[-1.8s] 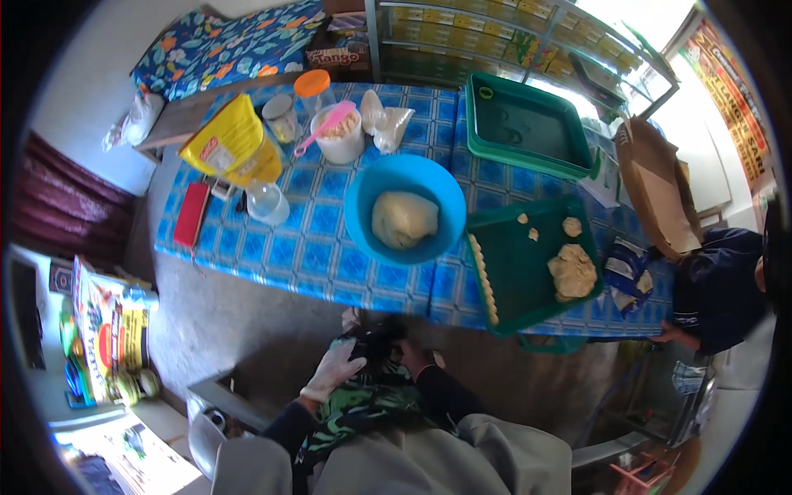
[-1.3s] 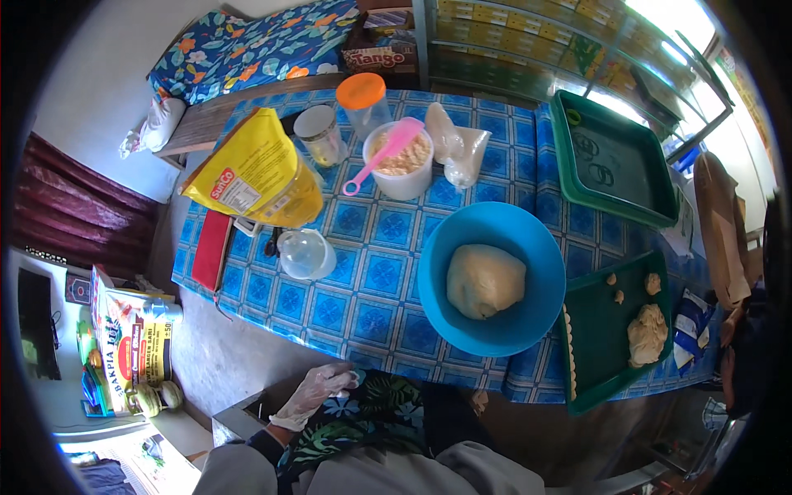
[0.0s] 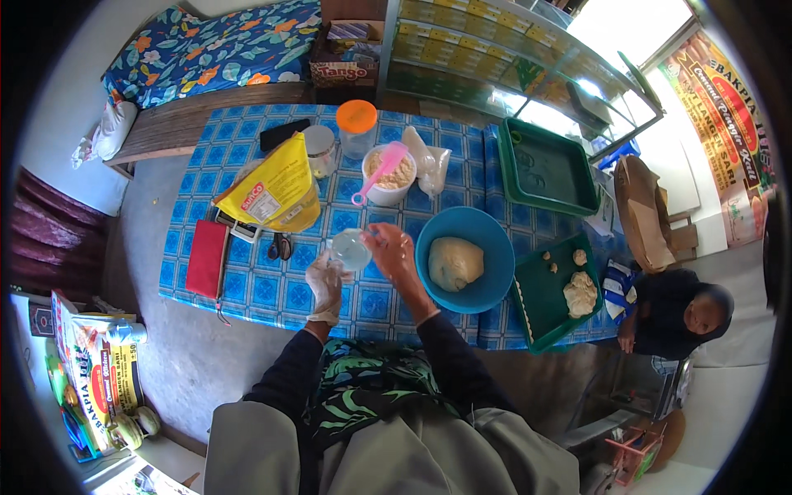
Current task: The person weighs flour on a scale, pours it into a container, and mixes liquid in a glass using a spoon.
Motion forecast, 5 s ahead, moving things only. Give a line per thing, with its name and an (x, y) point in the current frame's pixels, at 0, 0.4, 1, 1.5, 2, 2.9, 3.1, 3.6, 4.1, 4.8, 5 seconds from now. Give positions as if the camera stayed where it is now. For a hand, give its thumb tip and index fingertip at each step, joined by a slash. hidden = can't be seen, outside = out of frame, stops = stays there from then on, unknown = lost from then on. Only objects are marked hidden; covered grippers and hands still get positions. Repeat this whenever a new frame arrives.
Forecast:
pink plastic spoon: (381, 171) (381, 171) (401, 181) (530, 282) stops
clear plastic measuring cup: (350, 250) (342, 241) (336, 234) (336, 234) (336, 234) (336, 234) (336, 234) (336, 234) (336, 234) (518, 205) (537, 220)
red zippered wallet: (207, 259) (207, 259) (207, 259) (207, 259) (205, 257) (212, 154) stops
white digital kitchen scale: (240, 225) (240, 225) (240, 225) (240, 225) (240, 225) (240, 225) (255, 199) (250, 278) (280, 301) (355, 260) (365, 256)
left hand: (338, 259)/(340, 250) (325, 253)/(318, 240) (322, 252)/(322, 245) (250, 309)/(246, 302) (234, 287)/(213, 282) (244, 183)/(238, 184) (237, 203)/(233, 196) (228, 300)/(228, 298) (262, 328)/(265, 316) (327, 279)/(328, 278) (341, 272)/(331, 273)
right hand: (358, 236)/(367, 226) (367, 191)/(362, 196) (408, 213)/(405, 220) (531, 301)/(527, 309) (500, 289)/(505, 280) (281, 280)/(285, 274) (266, 248)/(269, 247) (278, 318)/(286, 320) (353, 244)/(358, 247) (525, 213)/(523, 221) (545, 227)/(541, 232)

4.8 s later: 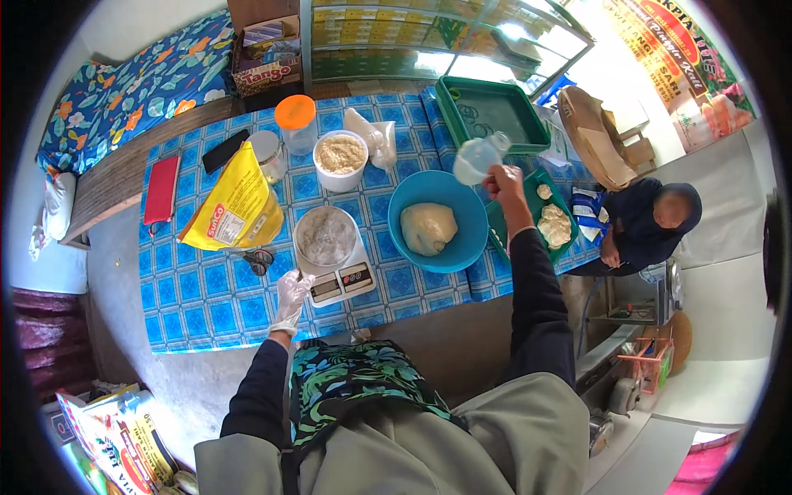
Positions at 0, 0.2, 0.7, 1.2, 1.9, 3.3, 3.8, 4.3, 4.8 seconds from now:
clear plastic measuring cup: (479, 158) (499, 168) stops
white tub of crumbly flour mixture: (340, 160) (340, 160) (340, 160) (340, 160) (342, 158) (328, 221) stops
clear bag of white powder: (358, 124) (358, 124) (358, 124) (358, 124) (358, 124) (358, 124) (346, 142) (283, 294) (270, 311)
left hand: (309, 279)/(309, 278) (320, 269)/(311, 272) (268, 296)/(263, 301) (205, 234)/(200, 216) (237, 207)/(219, 182) (216, 215)/(205, 195) (206, 246)/(191, 220) (301, 302)/(282, 252) (292, 322)/(274, 286)
right hand: (486, 165)/(486, 173) (507, 174)/(504, 179) (514, 182)/(511, 184) (316, 224)/(314, 220) (357, 166)/(354, 168) (374, 173)/(377, 161) (350, 155)/(352, 136) (281, 304)/(285, 283) (279, 318)/(287, 316)

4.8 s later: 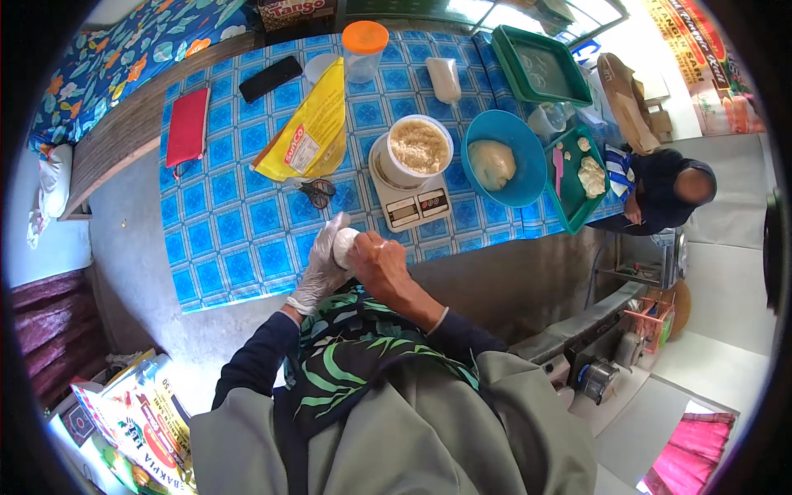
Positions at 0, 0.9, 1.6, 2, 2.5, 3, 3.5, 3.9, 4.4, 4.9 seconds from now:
white tub of crumbly flour mixture: (415, 150) (413, 150) (414, 84) stops
clear bag of white powder: (346, 246) (333, 247) (338, 234) (343, 226) (339, 239) (345, 247) (331, 254) (325, 240) (334, 253) (329, 247)
left hand: (361, 258)/(343, 220) (345, 244)/(337, 216) (337, 246)/(327, 223) (335, 237)/(332, 216) (357, 260)/(336, 213) (355, 258)/(332, 212) (354, 259)/(332, 217) (347, 250)/(330, 215) (352, 260)/(344, 230) (356, 251)/(330, 211)
right hand: (351, 254)/(360, 251) (437, 160)/(426, 151) (435, 91)/(423, 90) (437, 100)/(431, 93) (431, 222)/(424, 209) (437, 213)/(437, 204) (349, 247)/(349, 240) (331, 252)/(338, 249) (337, 251)/(339, 257) (421, 222)/(423, 215)

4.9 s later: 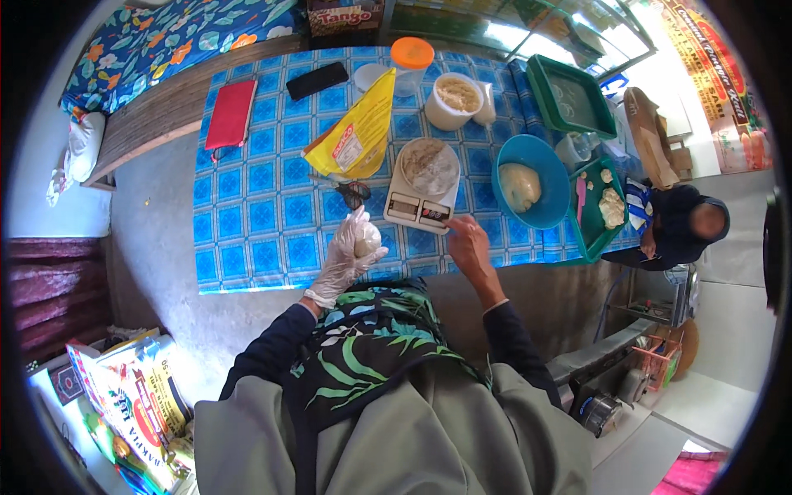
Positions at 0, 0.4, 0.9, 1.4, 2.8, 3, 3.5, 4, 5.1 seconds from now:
white tub of crumbly flour mixture: (453, 100) (453, 100) (453, 100) (453, 100) (452, 103) (462, 107) (451, 150) stops
clear bag of white powder: (365, 240) (359, 230) (367, 241) (367, 237) (368, 242) (368, 240) (366, 243) (363, 241) (385, 249)
left hand: (385, 252)/(365, 211) (378, 248)/(361, 210) (383, 251)/(367, 213) (368, 238)/(357, 212) (368, 241)/(365, 225) (366, 244)/(368, 227) (364, 242)/(359, 220) (367, 245)/(371, 227) (390, 230)/(400, 217)
right hand: (449, 233)/(452, 226) (355, 241)/(362, 238) (469, 244)/(473, 243) (429, 153)/(430, 147) (471, 118)/(468, 119) (483, 124)/(475, 122) (480, 167)/(468, 152) (473, 173)/(465, 158) (368, 276)/(373, 228)

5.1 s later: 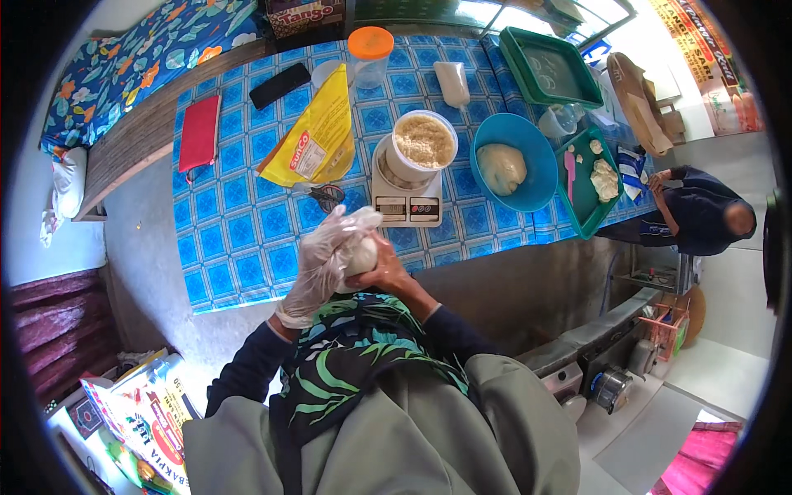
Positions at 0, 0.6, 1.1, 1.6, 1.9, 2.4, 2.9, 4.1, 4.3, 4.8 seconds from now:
clear bag of white powder: (359, 255) (475, 221) (495, 183) (494, 166) (493, 160) (495, 158) (501, 159) (498, 160) (493, 165) (491, 170)
left hand: (360, 237)/(368, 221) (480, 196)/(473, 174) (456, 153)/(465, 149) (450, 147)/(456, 139) (445, 138)/(450, 132) (440, 143)/(450, 133) (446, 143)/(459, 132) (445, 148)/(454, 133) (451, 147)/(459, 134) (451, 150)/(457, 138)
right hand: (347, 283)/(347, 233) (470, 210)/(471, 179) (472, 151)/(461, 154) (479, 149)/(458, 142) (457, 128)/(449, 138) (457, 128)/(454, 135) (473, 134)/(465, 135) (467, 132)/(467, 137) (472, 137)/(468, 139) (471, 139)/(466, 139)

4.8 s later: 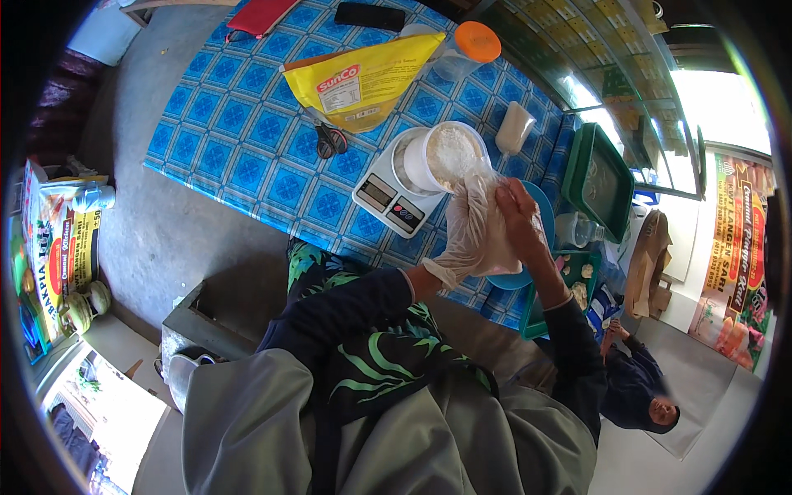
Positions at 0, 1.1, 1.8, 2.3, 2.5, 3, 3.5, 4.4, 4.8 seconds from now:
clear bag of white powder: (495, 229) (358, 199) (281, 172) (288, 172) (286, 172) (302, 181) (458, 260) (489, 239) (490, 236)
left hand: (475, 186)/(488, 179) (352, 192)/(363, 160) (269, 160)/(277, 154) (284, 176)/(289, 153) (283, 186)/(280, 143) (307, 204)/(314, 158) (470, 227)/(484, 221) (476, 203)/(486, 196) (479, 206)/(484, 195)
right hand: (499, 191)/(495, 186) (370, 193)/(383, 164) (293, 175)/(295, 157) (307, 172)/(310, 170) (308, 173)/(311, 171) (305, 181)/(311, 178) (481, 196)/(494, 210) (480, 177)/(488, 184) (480, 173)/(488, 189)

